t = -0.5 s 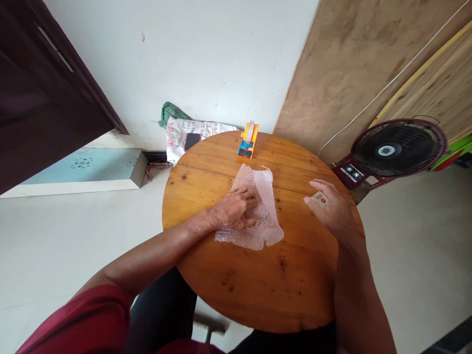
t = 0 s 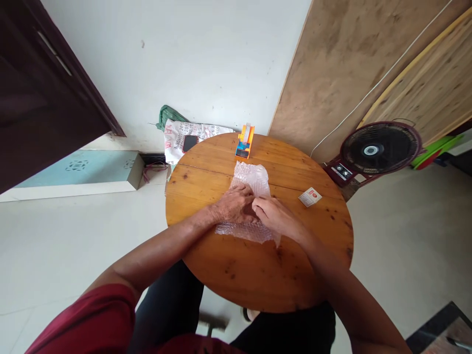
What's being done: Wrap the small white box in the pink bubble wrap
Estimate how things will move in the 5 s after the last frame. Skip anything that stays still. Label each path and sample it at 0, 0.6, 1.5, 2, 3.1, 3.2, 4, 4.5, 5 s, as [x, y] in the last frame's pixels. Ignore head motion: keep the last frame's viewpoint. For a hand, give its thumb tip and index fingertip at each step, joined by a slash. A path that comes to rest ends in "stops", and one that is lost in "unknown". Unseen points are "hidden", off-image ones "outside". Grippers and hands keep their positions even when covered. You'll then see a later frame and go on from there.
left hand: [255, 219]/[255, 203] [256, 208]/[251, 202] [260, 201]/[264, 201] [266, 209]/[264, 191] [267, 218]/[267, 190] [266, 215]/[263, 188] [264, 210]/[263, 194] [256, 192]/[248, 177] [263, 208]/[260, 186]
right hand: [256, 205]/[254, 213] [275, 199]/[274, 198] [268, 202]/[270, 192] [271, 203]/[272, 193] [266, 196]/[267, 185] [266, 196]/[267, 184] stops

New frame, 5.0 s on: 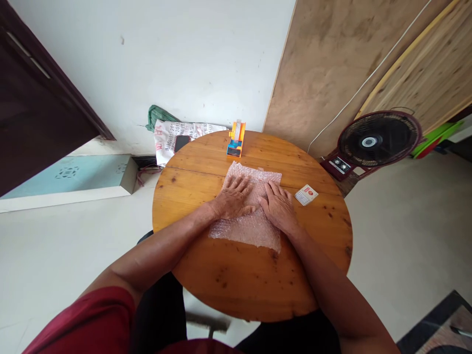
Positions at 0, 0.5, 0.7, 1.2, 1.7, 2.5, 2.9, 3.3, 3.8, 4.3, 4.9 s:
small white box with red logo: [306, 195] [306, 195] [306, 195] [306, 195] [306, 195] [306, 195] [306, 195] [303, 191] [299, 187] [253, 226] [265, 202]
left hand: [256, 209]/[253, 185] [256, 210]/[253, 184] [256, 209]/[253, 185] [257, 209]/[253, 185] [255, 205]/[252, 185] [251, 200]/[250, 182] [255, 203]/[252, 183] [260, 227]/[267, 204] [260, 229]/[265, 206] [256, 223]/[265, 206] [249, 197]/[261, 177]
right hand: [262, 197]/[264, 184] [262, 197]/[265, 184] [262, 196]/[265, 184] [262, 196]/[265, 184] [262, 195]/[265, 183] [265, 195]/[265, 183] [275, 193]/[273, 189] [288, 187]/[286, 181] [298, 186]/[304, 173] [252, 230]/[242, 213] [262, 199]/[262, 187]

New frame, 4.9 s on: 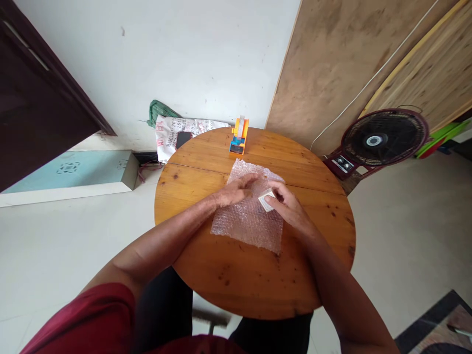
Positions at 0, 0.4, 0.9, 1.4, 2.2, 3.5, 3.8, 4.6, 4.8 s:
small white box with red logo: [268, 201] [259, 202] [255, 199] stops
pink bubble wrap sheet: [249, 208] [250, 206] [246, 206] [251, 204] [247, 205] [243, 207] [245, 208] [246, 192] [249, 189]
left hand: [252, 195]/[264, 175] [252, 185]/[257, 174] [256, 177]/[257, 173] [256, 178]/[258, 174] [254, 191]/[257, 192] [254, 191]/[256, 193] [254, 192]/[255, 193] [257, 175]/[255, 192] [259, 190]/[256, 194]
right hand: [265, 197]/[265, 185] [258, 211]/[259, 184] [257, 207]/[253, 188] [258, 208]/[254, 187] [255, 227]/[259, 210] [259, 222]/[258, 225] [259, 245]/[267, 235] [272, 202]/[267, 204] [270, 196]/[267, 198]

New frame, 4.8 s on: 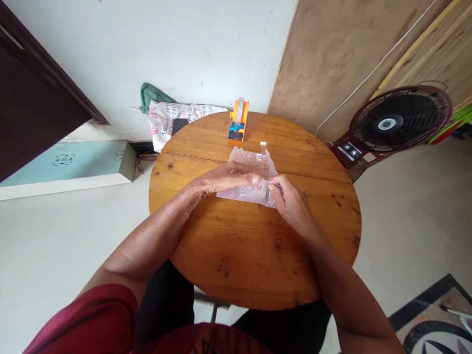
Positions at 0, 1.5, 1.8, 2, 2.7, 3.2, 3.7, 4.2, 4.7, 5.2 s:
pink bubble wrap sheet: [249, 179] [254, 177] [251, 177] [250, 179] [249, 180] [248, 182] [250, 180] [258, 182] [265, 177] [271, 185]
left hand: [260, 180]/[256, 184] [260, 185]/[248, 183] [257, 186]/[247, 183] [255, 186]/[248, 184] [251, 186]/[238, 184] [239, 181]/[227, 175] [247, 190]/[236, 189] [252, 187]/[250, 185] [255, 191]/[259, 190] [258, 195]/[260, 191]
right hand: [273, 186]/[269, 188] [273, 180]/[271, 175] [267, 187]/[258, 184] [263, 190]/[256, 188] [255, 199]/[255, 191] [257, 197]/[257, 193] [257, 198]/[258, 193] [255, 199]/[257, 193] [255, 200]/[259, 193] [277, 191]/[275, 188]

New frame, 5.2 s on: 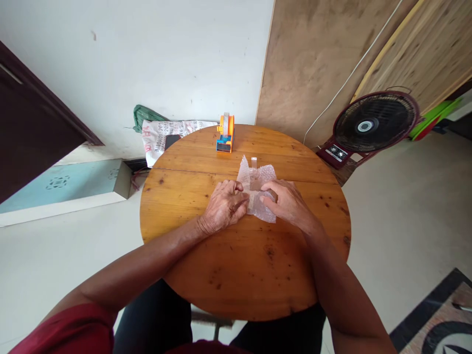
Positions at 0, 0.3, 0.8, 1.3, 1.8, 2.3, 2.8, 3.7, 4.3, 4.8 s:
pink bubble wrap sheet: [257, 192] [257, 191] [256, 191] [256, 193] [257, 192] [251, 189] stops
left hand: [246, 202]/[248, 198] [246, 202]/[249, 198] [245, 204]/[252, 199] [246, 205]/[252, 199] [246, 205]/[252, 198] [246, 205]/[251, 197] [243, 205]/[246, 193] [248, 206]/[240, 207] [244, 204]/[240, 205] [244, 208]/[241, 210]
right hand: [263, 197]/[262, 194] [264, 195]/[267, 196] [272, 198]/[273, 200] [262, 198]/[270, 204] [259, 194]/[266, 195] [254, 191]/[258, 187] [257, 195]/[254, 181] [256, 203]/[250, 181] [253, 199]/[249, 197] [249, 203]/[244, 205]

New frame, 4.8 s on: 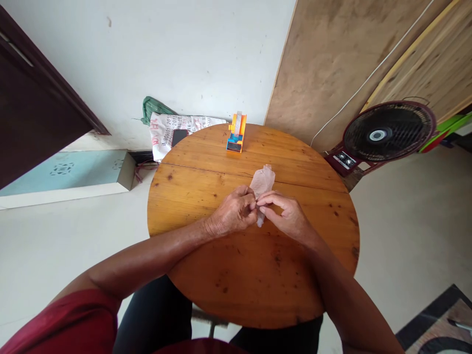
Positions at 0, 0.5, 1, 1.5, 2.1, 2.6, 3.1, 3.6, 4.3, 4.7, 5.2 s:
pink bubble wrap sheet: [261, 193] [262, 195] [263, 195] [262, 195] [263, 196] [262, 195] [262, 193] [261, 194] [257, 205] [257, 213] [256, 215]
left hand: [255, 212]/[252, 214] [255, 211]/[252, 213] [254, 212]/[255, 213] [255, 213]/[253, 216] [254, 213]/[252, 215] [254, 212]/[255, 213] [255, 212]/[262, 208] [256, 211]/[263, 199] [255, 208]/[252, 198] [253, 209]/[252, 203] [253, 215]/[252, 212]
right hand: [262, 207]/[256, 209] [272, 200]/[269, 202] [267, 199]/[263, 204] [269, 195]/[264, 199] [268, 185]/[269, 185] [262, 185]/[262, 178] [262, 182]/[266, 183] [259, 188]/[265, 187] [260, 206]/[259, 207] [262, 217]/[256, 213] [260, 221]/[252, 213]

